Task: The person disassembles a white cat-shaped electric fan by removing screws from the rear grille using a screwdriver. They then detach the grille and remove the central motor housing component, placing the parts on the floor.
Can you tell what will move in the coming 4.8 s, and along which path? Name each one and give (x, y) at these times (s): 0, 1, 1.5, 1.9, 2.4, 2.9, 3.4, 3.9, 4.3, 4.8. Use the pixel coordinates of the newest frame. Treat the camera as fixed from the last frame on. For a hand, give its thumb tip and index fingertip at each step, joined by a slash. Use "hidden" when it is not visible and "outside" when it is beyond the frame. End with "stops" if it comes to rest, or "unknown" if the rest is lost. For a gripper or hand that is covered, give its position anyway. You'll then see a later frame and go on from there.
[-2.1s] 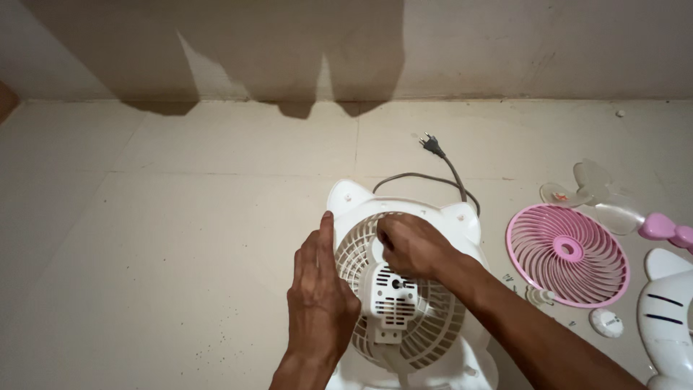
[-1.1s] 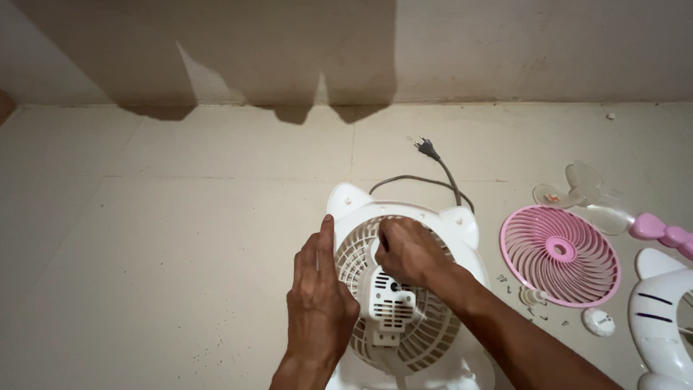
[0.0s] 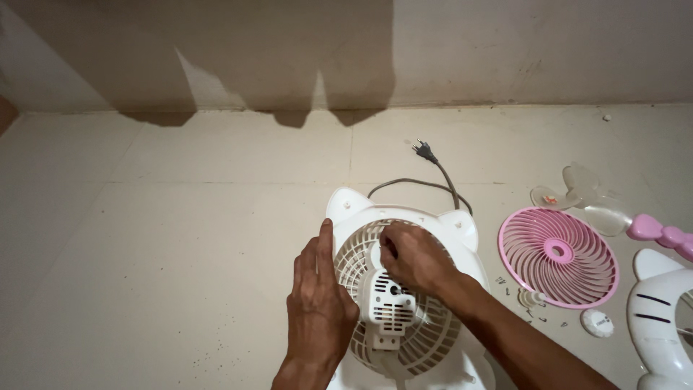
white cat-shaped fan body: (395, 291) (395, 297) (407, 294) (409, 293) (410, 295) (409, 293) (397, 294) (387, 295) (386, 292) (384, 311)
black-handled screwdriver: hidden (497, 322) (497, 322) (497, 322) (497, 322) (497, 322) (497, 310) (498, 301) (448, 285) (381, 272)
small metal screw: hidden (495, 205) (526, 239) (504, 270) hidden hidden hidden hidden hidden hidden
left hand: (328, 289)/(320, 225) (329, 288)/(317, 225) (337, 288)/(324, 227) (338, 289)/(321, 228) (339, 290)/(323, 225) (339, 290)/(326, 230) (327, 290)/(313, 223) (323, 290)/(304, 229) (323, 287)/(297, 234) (375, 310)/(368, 273)
right hand: (385, 249)/(387, 249) (504, 210)/(494, 211) (536, 246)/(527, 242) (513, 270)/(511, 266) (517, 273)/(517, 238) (521, 304)/(522, 287) (511, 327)/(508, 312) (515, 307)/(515, 295) (464, 287)/(449, 272) (387, 282)/(385, 263)

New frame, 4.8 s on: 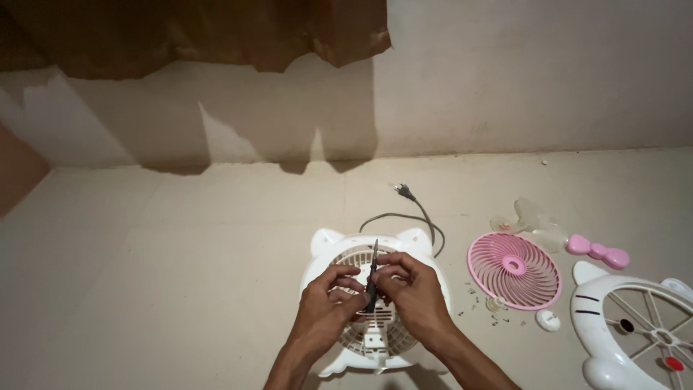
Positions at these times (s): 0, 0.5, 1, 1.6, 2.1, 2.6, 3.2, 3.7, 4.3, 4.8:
white cat-shaped fan body: (375, 299) (376, 297) (374, 297) (372, 277) (370, 280) (373, 278) (369, 278) stops
black-handled screwdriver: (371, 282) (348, 281) (327, 292) (319, 293) (331, 294) (340, 293) (347, 291) (349, 290) hidden hidden
left hand: (367, 297)/(361, 273) (349, 295)/(347, 276) (328, 304)/(328, 288) (316, 306)/(316, 291) (326, 304)/(331, 289) (330, 304)/(336, 293) (338, 306)/(343, 291) (342, 307)/(344, 298) (350, 293)/(353, 278) (342, 302)/(346, 291)
right hand: (376, 277)/(374, 265) (411, 264)/(431, 239) (424, 286)/(437, 280) (428, 266)/(441, 264) (426, 275)/(442, 263) (430, 284)/(422, 260) (427, 288)/(423, 257) (425, 287)/(421, 261) (424, 288)/(420, 263) (423, 287)/(418, 268)

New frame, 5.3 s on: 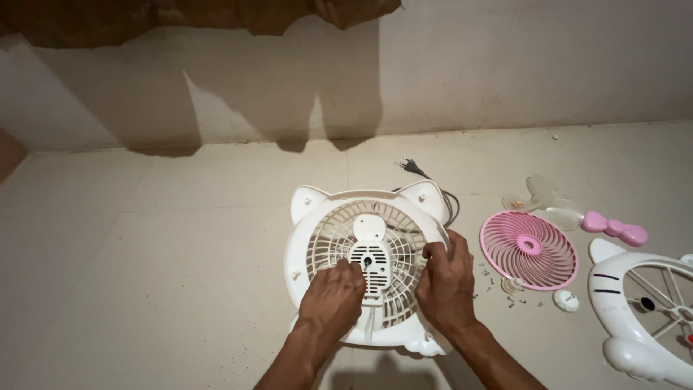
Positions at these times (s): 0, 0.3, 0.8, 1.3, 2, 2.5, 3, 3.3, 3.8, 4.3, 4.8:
left hand: (348, 291)/(351, 262) (353, 287)/(347, 269) (353, 283)/(359, 252) (337, 291)/(353, 272) (339, 282)/(340, 259) (322, 299)/(334, 271) (336, 286)/(335, 263) (339, 286)/(341, 268) (342, 279)/(338, 259) (343, 281)/(339, 254) (331, 274)/(338, 251)
right hand: (432, 266)/(428, 253) (432, 268)/(429, 252) (432, 268)/(428, 252) (433, 269)/(428, 251) (419, 276)/(414, 249) (392, 268)/(403, 232) (420, 275)/(409, 228) (424, 276)/(413, 231) (423, 274)/(413, 233) (418, 273)/(409, 233) (420, 272)/(414, 228)

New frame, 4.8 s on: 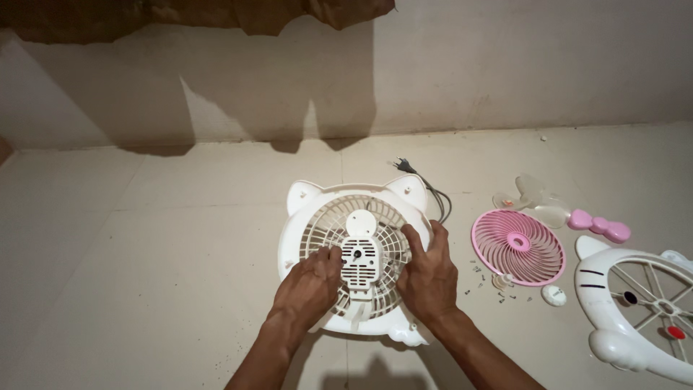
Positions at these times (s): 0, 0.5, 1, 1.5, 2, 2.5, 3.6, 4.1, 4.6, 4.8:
black-handled screwdriver: (341, 265) (339, 267) (337, 269) (337, 268) (345, 268) (364, 272) hidden (363, 271) stops
left hand: (325, 270)/(332, 248) (337, 281)/(337, 268) (340, 279)/(321, 282) (333, 281)/(321, 282) (343, 277)/(334, 278) (362, 281)/(356, 281) (350, 295)/(359, 275) (364, 277)/(350, 280) (360, 282)/(349, 278) (369, 277)/(353, 274)
right hand: (412, 268)/(406, 225) (413, 271)/(409, 232) (416, 271)/(411, 232) (414, 275)/(410, 237) (414, 274)/(412, 238) stops

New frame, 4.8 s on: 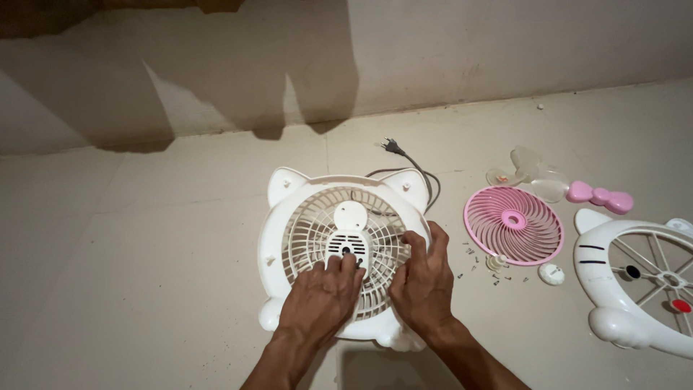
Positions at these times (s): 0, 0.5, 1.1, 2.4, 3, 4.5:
black-handled screwdriver: (356, 265) (354, 266) (308, 274) hidden hidden hidden
left hand: (360, 276)/(344, 272) (364, 277)/(341, 284) (299, 287)/(300, 279) (305, 303)/(316, 281) (319, 291)/(319, 273) (317, 285)/(316, 266)

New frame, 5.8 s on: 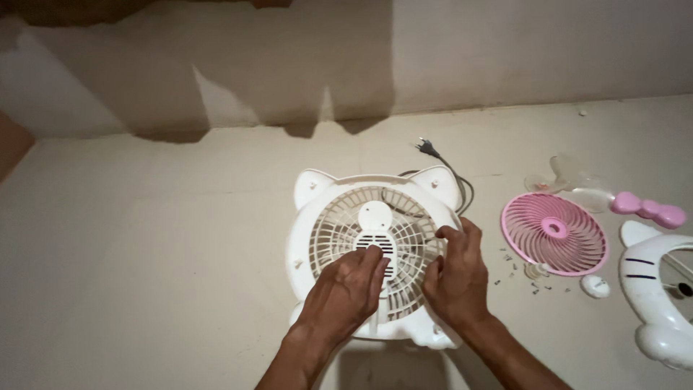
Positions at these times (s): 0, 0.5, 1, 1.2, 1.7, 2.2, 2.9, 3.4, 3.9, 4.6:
black-handled screwdriver: hidden hidden hidden hidden hidden hidden hidden (384, 263) (361, 269) (348, 270)
left hand: (382, 262)/(376, 263) (390, 262)/(380, 263) (384, 272)/(376, 271) (391, 275)/(387, 250) (393, 268)/(384, 251) (386, 276)/(382, 250) (383, 271)/(372, 268) (383, 271)/(371, 265) (354, 268)/(352, 266) (339, 279)/(337, 280)

